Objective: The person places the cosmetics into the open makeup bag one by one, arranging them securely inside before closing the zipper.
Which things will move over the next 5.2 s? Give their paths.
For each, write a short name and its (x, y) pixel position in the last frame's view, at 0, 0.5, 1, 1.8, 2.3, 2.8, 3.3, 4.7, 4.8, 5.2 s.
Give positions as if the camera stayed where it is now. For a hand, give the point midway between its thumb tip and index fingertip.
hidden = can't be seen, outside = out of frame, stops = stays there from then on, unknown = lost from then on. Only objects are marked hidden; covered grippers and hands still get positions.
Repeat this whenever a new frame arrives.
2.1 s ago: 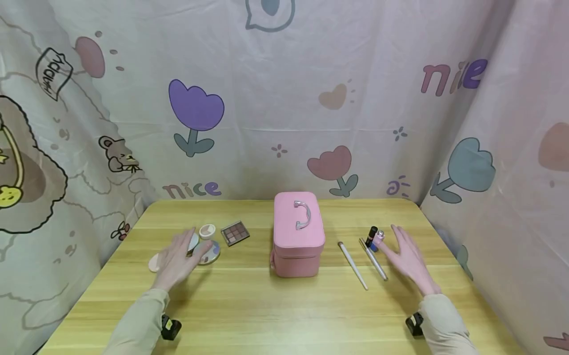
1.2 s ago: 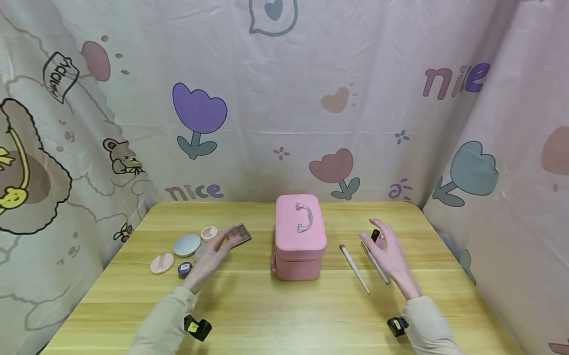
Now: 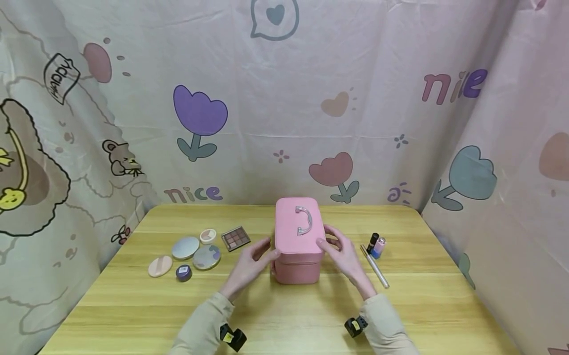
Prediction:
left hand: (268, 246) (272, 247) (268, 247) (273, 236) (284, 233) (301, 228) (289, 228) (263, 247) (263, 247) (255, 243)
right hand: (315, 234) (311, 235) (307, 237) (317, 237) (324, 234) (329, 231) (344, 228) (353, 228) stops

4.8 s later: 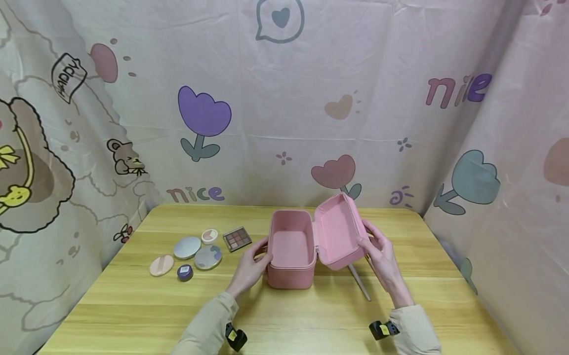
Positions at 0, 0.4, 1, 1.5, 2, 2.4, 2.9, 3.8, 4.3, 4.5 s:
eyeshadow palette: (237, 240) (237, 240) (237, 240) (237, 239) (238, 238) (240, 234) (245, 229) (270, 215) (283, 218) (288, 220)
left hand: (264, 248) (256, 244) (230, 239) (230, 241) (230, 240) (230, 235) (236, 229) (261, 216) (276, 219) (281, 220)

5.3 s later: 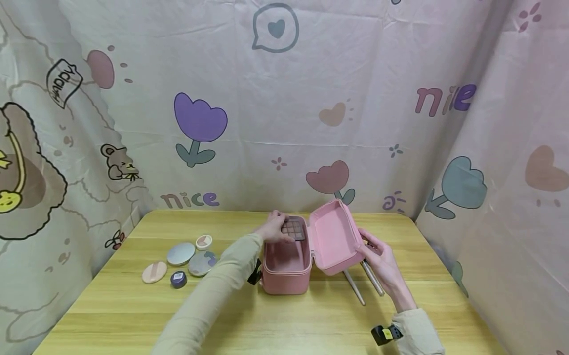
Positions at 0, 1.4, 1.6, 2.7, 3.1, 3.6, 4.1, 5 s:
eyeshadow palette: (293, 231) (289, 249) stops
left hand: (286, 232) (287, 231) (287, 229) (231, 220) (205, 237) (197, 264) (199, 269) (203, 259)

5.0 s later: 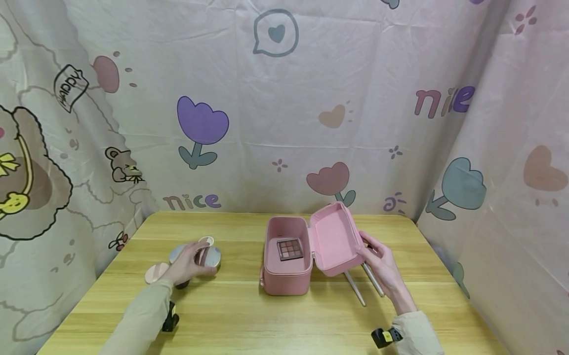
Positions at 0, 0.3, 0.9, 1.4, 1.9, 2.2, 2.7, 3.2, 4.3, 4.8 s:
round mirrored compact: (207, 258) (210, 253) (221, 244) (238, 236) (257, 230) (268, 230) (281, 229) (290, 230) (293, 235) (289, 247)
left hand: (205, 260) (207, 255) (218, 245) (236, 238) (256, 233) (266, 232) (279, 232) (287, 234) (289, 238) (290, 233)

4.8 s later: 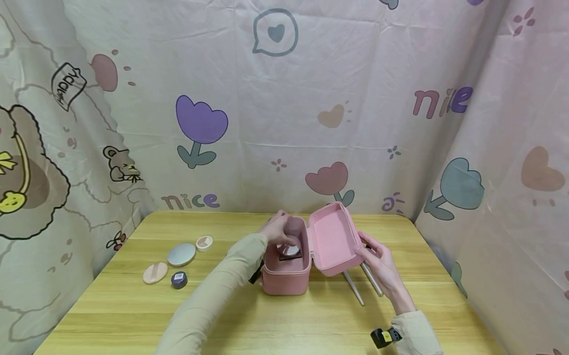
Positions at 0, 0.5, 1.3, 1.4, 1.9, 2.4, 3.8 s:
round silver compact: (181, 254) (181, 254) (181, 254) (181, 254) (181, 254) (182, 252) (184, 235)
left hand: (289, 233) (280, 214) (193, 205) (184, 209) (173, 238) (176, 253) (178, 238)

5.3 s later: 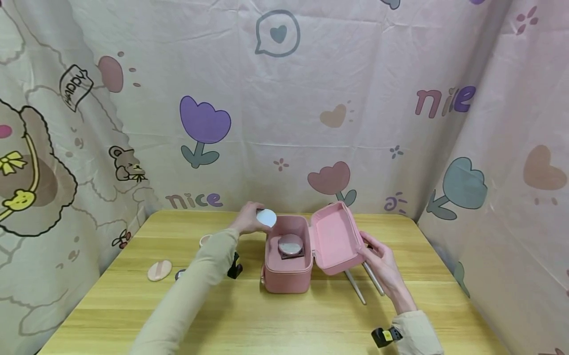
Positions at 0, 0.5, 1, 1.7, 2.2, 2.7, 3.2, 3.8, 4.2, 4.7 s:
round silver compact: (266, 218) (284, 225) (291, 229) (294, 233) (290, 240) stops
left hand: (261, 221) (279, 228) (286, 234) (291, 233) (286, 222) (267, 217) (235, 220) (200, 228) (201, 240) (201, 242)

